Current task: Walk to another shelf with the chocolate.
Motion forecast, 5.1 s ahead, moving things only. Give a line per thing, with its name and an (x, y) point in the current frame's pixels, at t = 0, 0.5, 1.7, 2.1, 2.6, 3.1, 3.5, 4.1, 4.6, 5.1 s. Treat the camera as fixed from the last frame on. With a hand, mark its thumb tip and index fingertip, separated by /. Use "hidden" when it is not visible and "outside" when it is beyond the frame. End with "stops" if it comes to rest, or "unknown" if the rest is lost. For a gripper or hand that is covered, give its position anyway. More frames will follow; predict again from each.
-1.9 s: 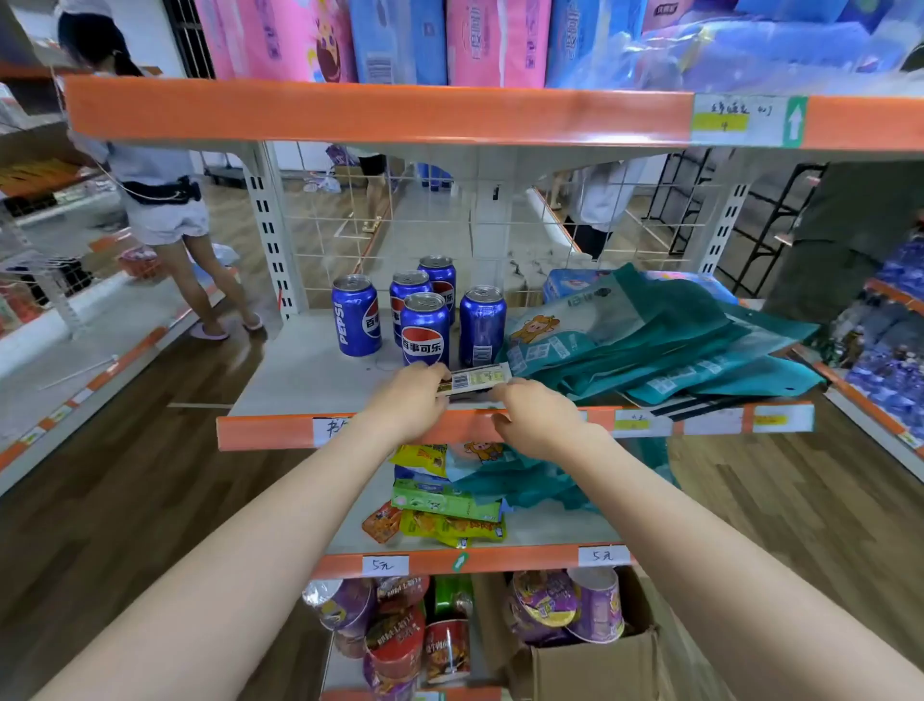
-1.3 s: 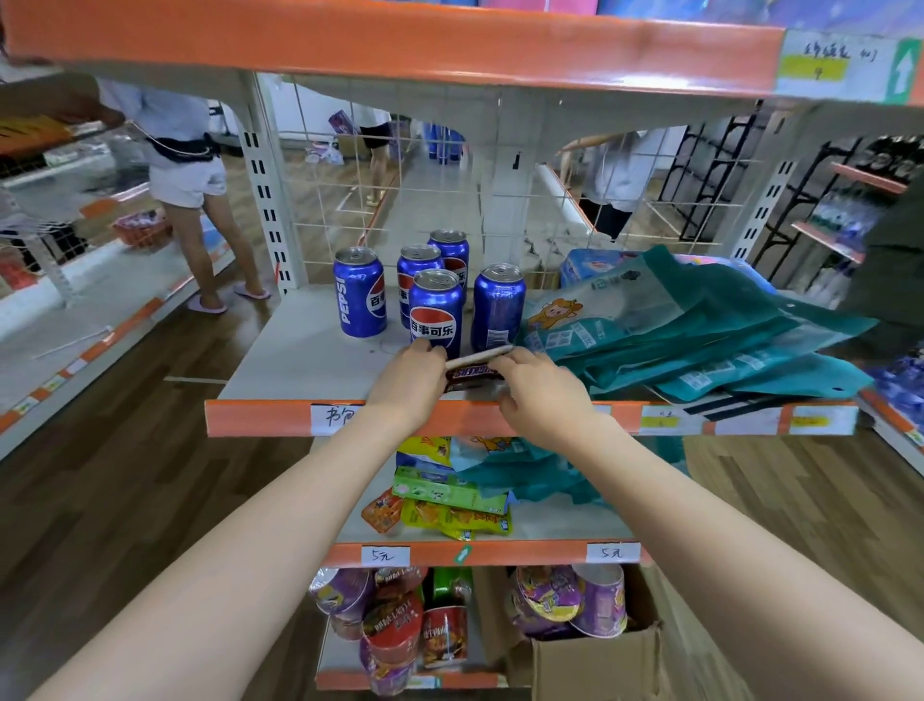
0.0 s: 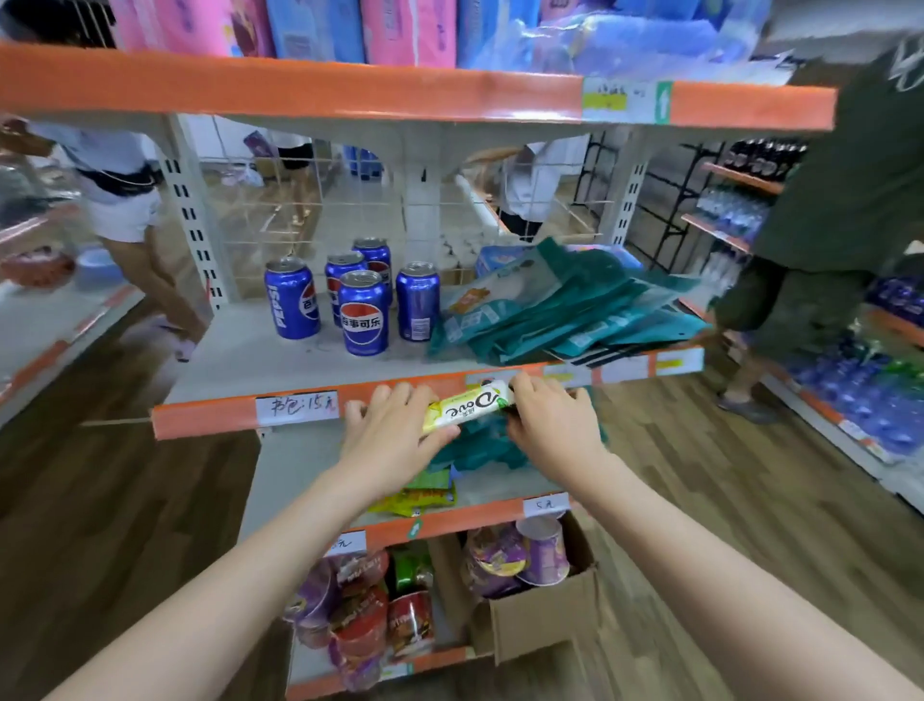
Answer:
yellow-and-white Dove chocolate bar: (466, 406) outside outside outside outside outside outside outside outside outside
small Snickers bar: (612, 496) outside hidden hidden hidden outside outside outside outside outside
left hand: (456, 417)/(434, 397) outside/(882, 615) outside outside outside outside outside outside outside outside
right hand: (513, 414)/(521, 394) outside unknown

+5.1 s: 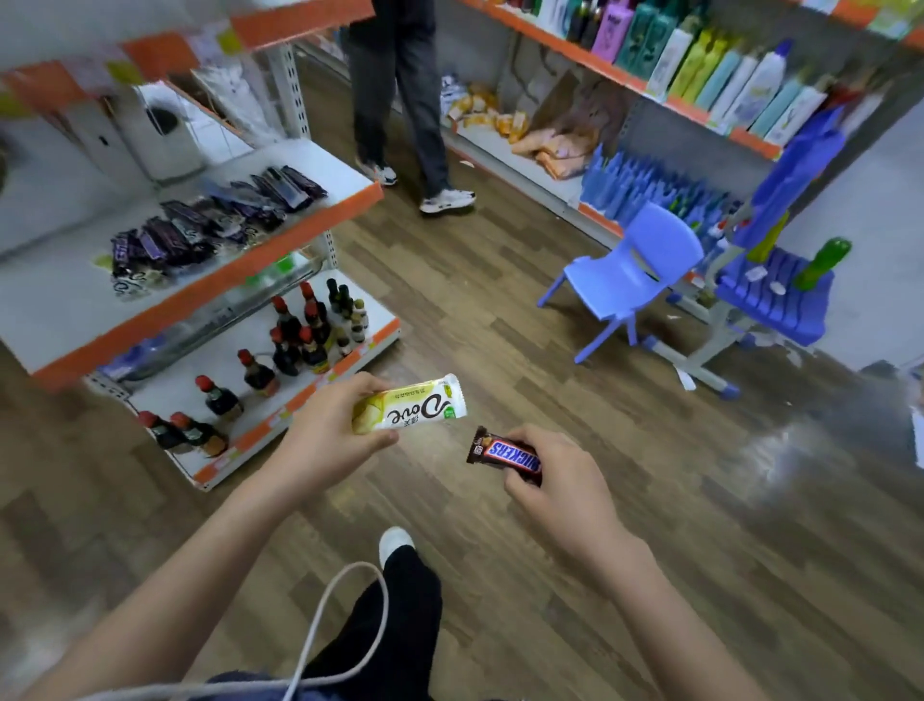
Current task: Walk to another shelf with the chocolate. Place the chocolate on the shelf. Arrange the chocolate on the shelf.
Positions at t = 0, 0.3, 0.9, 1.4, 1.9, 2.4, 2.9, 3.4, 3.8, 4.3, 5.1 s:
yellow-and-white Dove chocolate bar: (410, 406) (330, 301) (172, 248) (172, 186) (172, 188) (185, 206) (185, 217) (194, 219) (209, 221) (202, 229) (191, 232)
small Snickers bar: (510, 455) (422, 321) (272, 223) (256, 159) (246, 166) (240, 190) (234, 210) (231, 208) (237, 208) (243, 205) (226, 218)
left hand: (403, 431)/(398, 389) (329, 323)/(317, 291) (178, 273)/(147, 249) (185, 205)/(151, 191) (183, 204)/(152, 190) (192, 217)/(166, 212) (203, 222)/(182, 233) (208, 219)/(194, 229) (183, 239)/(186, 198) (203, 236)/(183, 223) (196, 237)/(171, 228)
right hand: (511, 470)/(499, 446) (423, 331)/(414, 316) (277, 230)/(258, 219) (261, 167)/(242, 157) (249, 174)/(233, 165) (243, 194)/(230, 183) (238, 213)/(234, 205) (224, 215)/(212, 184) (235, 214)/(234, 204) (242, 208)/(239, 200) (231, 219)/(210, 206)

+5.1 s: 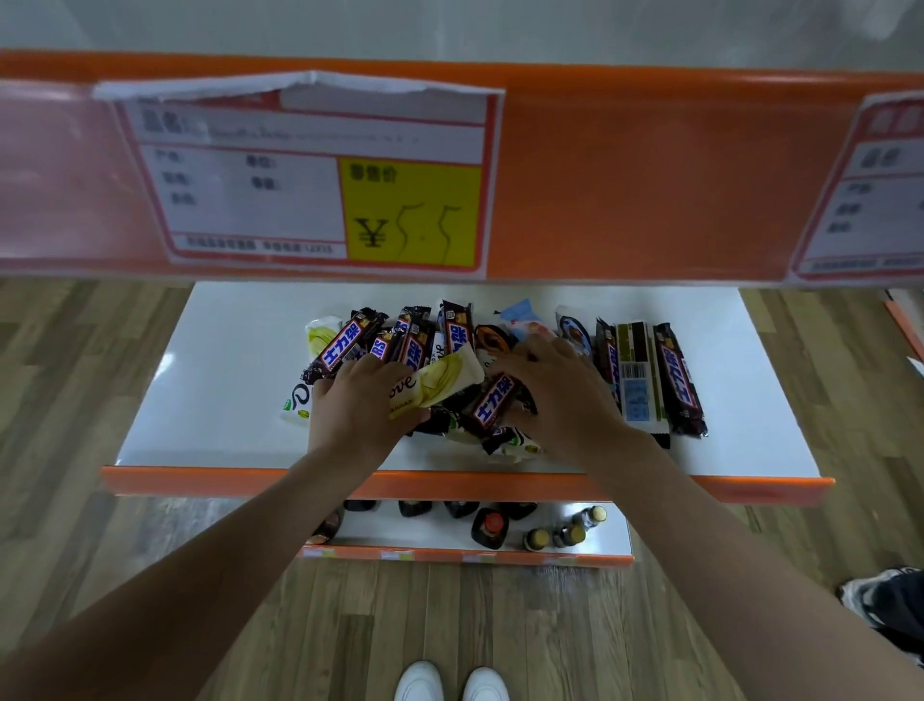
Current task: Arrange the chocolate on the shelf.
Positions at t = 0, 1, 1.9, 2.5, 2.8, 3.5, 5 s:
yellow-and-white Dove chocolate bar: (430, 383) (389, 434) (78, 255) outside outside outside outside
small Snickers bar: (494, 400) (538, 453) hidden hidden outside outside outside
left hand: (426, 401)/(410, 357) (376, 489)/(360, 416) unknown
right hand: (498, 408)/(487, 363) (555, 490)/(547, 428) unknown

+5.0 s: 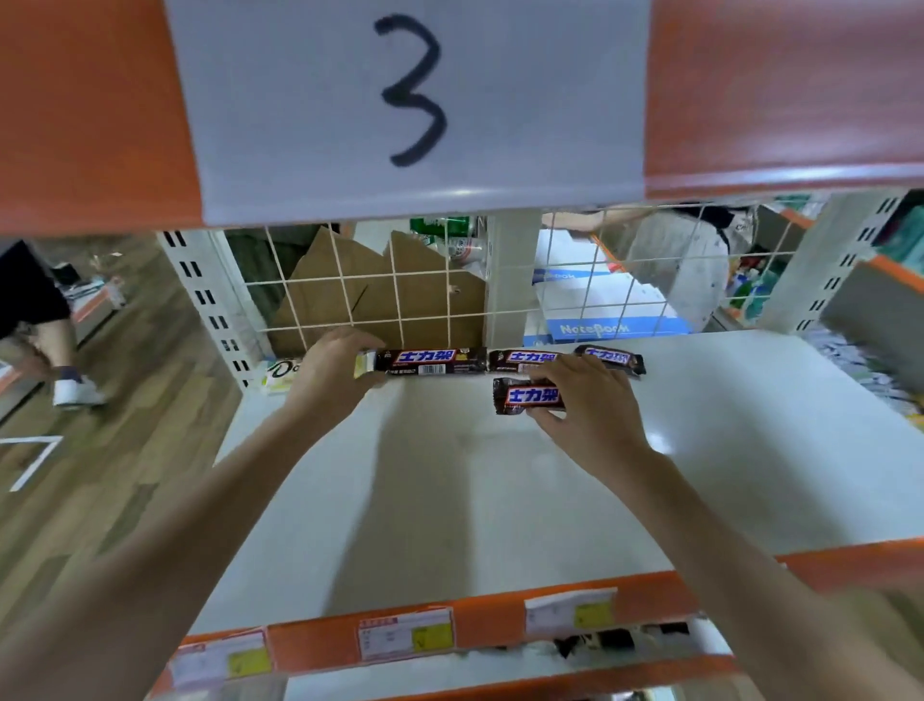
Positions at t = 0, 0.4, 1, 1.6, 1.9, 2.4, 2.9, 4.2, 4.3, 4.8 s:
small Snickers bar: (533, 396) (616, 384) (623, 369) (613, 350) (600, 353) (597, 352) (601, 358) stops
left hand: (381, 374)/(382, 348) (529, 371)/(524, 345) (582, 378)/(576, 359) (569, 368)/(566, 356) (534, 358)/(539, 332) (520, 356)/(539, 336) (588, 370)/(589, 343) (591, 386)/(578, 362) (591, 395)/(579, 371) (617, 533)/(605, 499)
right hand: (529, 409)/(533, 376) (613, 389)/(614, 356) (628, 371)/(626, 354) (622, 351)/(616, 336) (604, 356)/(602, 337) (598, 359)/(598, 334) (597, 362)/(600, 341) (614, 384)/(609, 350) (617, 390)/(611, 357) (658, 523)/(638, 475)

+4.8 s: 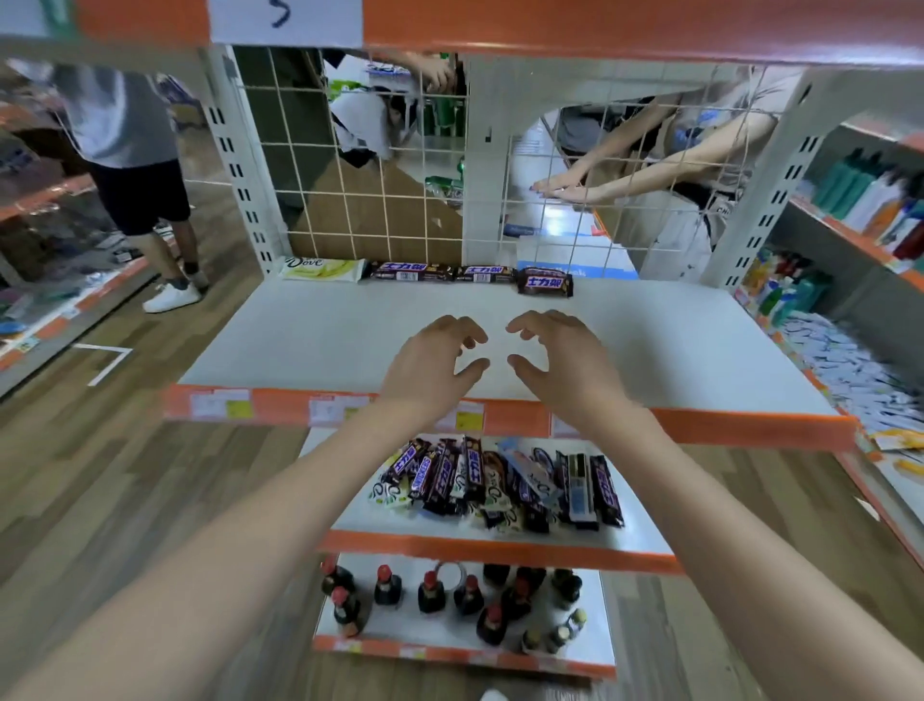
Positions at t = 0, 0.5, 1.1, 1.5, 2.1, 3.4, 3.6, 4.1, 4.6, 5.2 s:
long Snickers bar: (442, 476) (442, 476) (442, 476) (442, 476) (442, 476) (436, 476) (436, 476) (435, 495) (425, 515) (392, 457)
long Snickers bar: (474, 468) (474, 468) (474, 468) (474, 468) (474, 468) (480, 487) (480, 486) (480, 507) (492, 537) (494, 475)
left hand: (485, 357)/(484, 338) (475, 520)/(475, 497) (478, 553)/(476, 533) (478, 532)/(474, 517) (446, 482)/(446, 469) (434, 486)/(422, 481) (438, 483)/(426, 480) (432, 503)/(427, 485) (426, 525)/(425, 491) (388, 473)/(392, 431)
right hand: (512, 352)/(508, 323) (520, 521)/(518, 486) (520, 556)/(518, 527) (512, 531)/(507, 508) (499, 478)/(483, 460) (481, 487)/(473, 467) (484, 487)/(474, 466) (493, 525)/(484, 501) (503, 562)/(493, 525) (504, 492)/(501, 452)

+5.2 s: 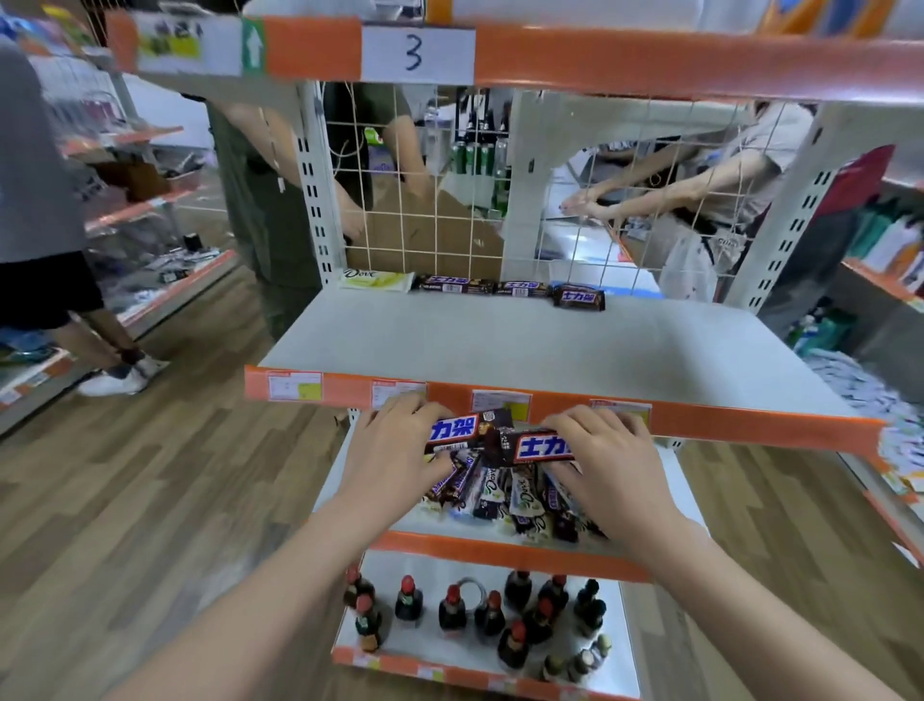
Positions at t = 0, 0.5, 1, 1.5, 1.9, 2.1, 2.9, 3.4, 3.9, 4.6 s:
long Snickers bar: (453, 429) (449, 348) (444, 291) (447, 284) (457, 274) (455, 282) (447, 280) (438, 277) stops
long Snickers bar: (546, 447) (532, 358) (512, 299) (507, 286) (504, 284) (505, 283) (474, 285) (444, 286) (442, 285) (455, 284)
left hand: (450, 442)/(453, 407) (442, 360)/(446, 332) (437, 300)/(442, 281) (440, 291)/(443, 272) (453, 278)/(459, 265) (454, 288)/(456, 270) (430, 291)/(429, 268) (398, 296)/(397, 269) (407, 296)/(408, 269) (457, 306)/(461, 280)
right hand: (551, 468)/(551, 428) (539, 386)/(539, 349) (515, 333)/(517, 302) (501, 296)/(506, 273) (500, 295)/(505, 274) (500, 293)/(505, 273) (471, 292)/(472, 277) (440, 298)/(447, 277) (439, 294)/(446, 276) (498, 301)/(507, 280)

